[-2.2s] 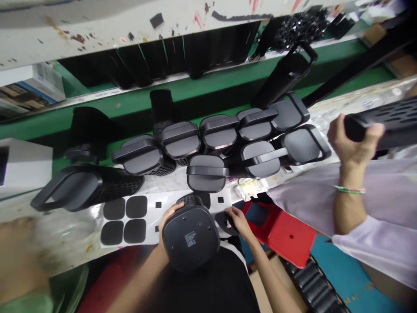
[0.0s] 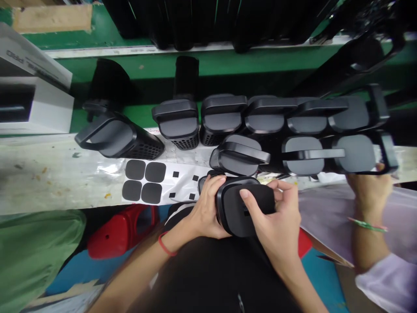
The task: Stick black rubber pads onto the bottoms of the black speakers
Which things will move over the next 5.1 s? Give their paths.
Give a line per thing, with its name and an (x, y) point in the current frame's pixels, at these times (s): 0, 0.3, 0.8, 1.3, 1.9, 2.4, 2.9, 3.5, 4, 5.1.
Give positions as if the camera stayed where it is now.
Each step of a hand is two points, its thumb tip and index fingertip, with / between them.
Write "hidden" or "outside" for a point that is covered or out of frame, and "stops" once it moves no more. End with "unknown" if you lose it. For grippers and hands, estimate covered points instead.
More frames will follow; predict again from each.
black speaker with handle: (236, 205) (235, 205) (234, 204) (233, 202) (230, 205) (224, 203) (222, 208) (223, 207) (224, 206) (230, 208)
black rubber pad: (248, 210) (246, 210) (244, 208) (242, 205) (232, 207) (225, 204) (223, 211) (223, 210) (224, 208) (231, 209)
left hand: (239, 231)/(222, 180) (239, 232)/(222, 180) (239, 232)/(221, 180) (236, 237)/(220, 178) (225, 233)/(216, 178) (221, 207)/(216, 175) (214, 190)/(217, 182) (207, 183)/(217, 180) (202, 181)/(217, 180) (234, 248)/(214, 175)
right hand: (243, 190)/(265, 188) (241, 191)/(265, 187) (237, 189)/(263, 187) (237, 190)/(260, 186) (252, 210)/(252, 189) (238, 211)/(245, 179) (235, 187)/(233, 187) (230, 234)/(237, 182) (233, 211)/(235, 180) (233, 231)/(247, 179)

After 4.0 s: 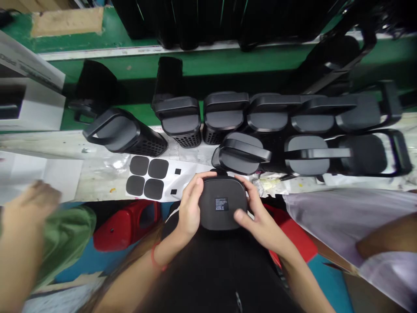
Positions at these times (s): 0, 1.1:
left hand: (201, 176)/(217, 176) (230, 244)/(213, 172)
right hand: (231, 208)/(235, 177) (231, 228)/(247, 177)

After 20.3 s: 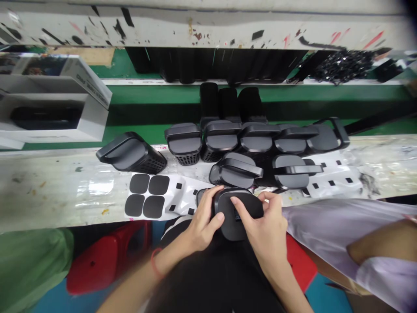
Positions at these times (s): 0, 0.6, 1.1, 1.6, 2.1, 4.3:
black speaker with handle: (233, 213) (234, 214) (233, 215) (221, 213) (222, 214) (270, 167)
black rubber pad: (239, 216) (239, 216) (235, 217) (221, 215) (222, 216) hidden
left hand: (222, 213)/(222, 188) (223, 210)/(223, 188) (220, 201)/(224, 191) (223, 225)/(215, 187) (216, 206)/(215, 189) (112, 146)/(104, 130)
right hand: (234, 199)/(257, 200) (235, 198)/(256, 200) (258, 220)/(259, 203) (233, 221)/(235, 193) (236, 209)/(231, 189) outside

